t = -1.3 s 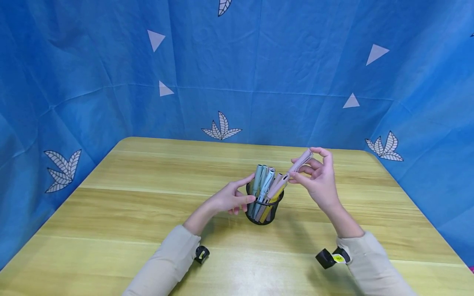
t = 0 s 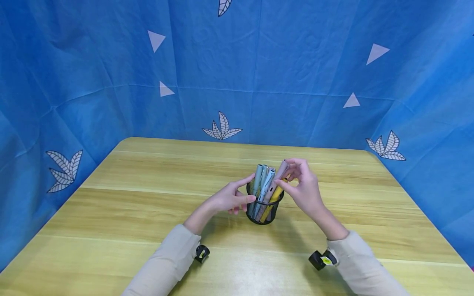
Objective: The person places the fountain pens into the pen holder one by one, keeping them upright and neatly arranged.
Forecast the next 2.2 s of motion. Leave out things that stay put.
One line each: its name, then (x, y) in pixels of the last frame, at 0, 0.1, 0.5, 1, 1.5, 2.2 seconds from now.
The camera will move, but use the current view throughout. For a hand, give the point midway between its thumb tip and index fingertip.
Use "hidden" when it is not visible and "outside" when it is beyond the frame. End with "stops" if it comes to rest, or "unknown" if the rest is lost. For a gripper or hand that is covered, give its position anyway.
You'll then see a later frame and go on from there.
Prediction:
pale lavender fountain pen: (273, 185) (273, 186) (270, 191) (270, 192) stops
right hand: (281, 171) (280, 172) (277, 176) (277, 176) (273, 180) (280, 175)

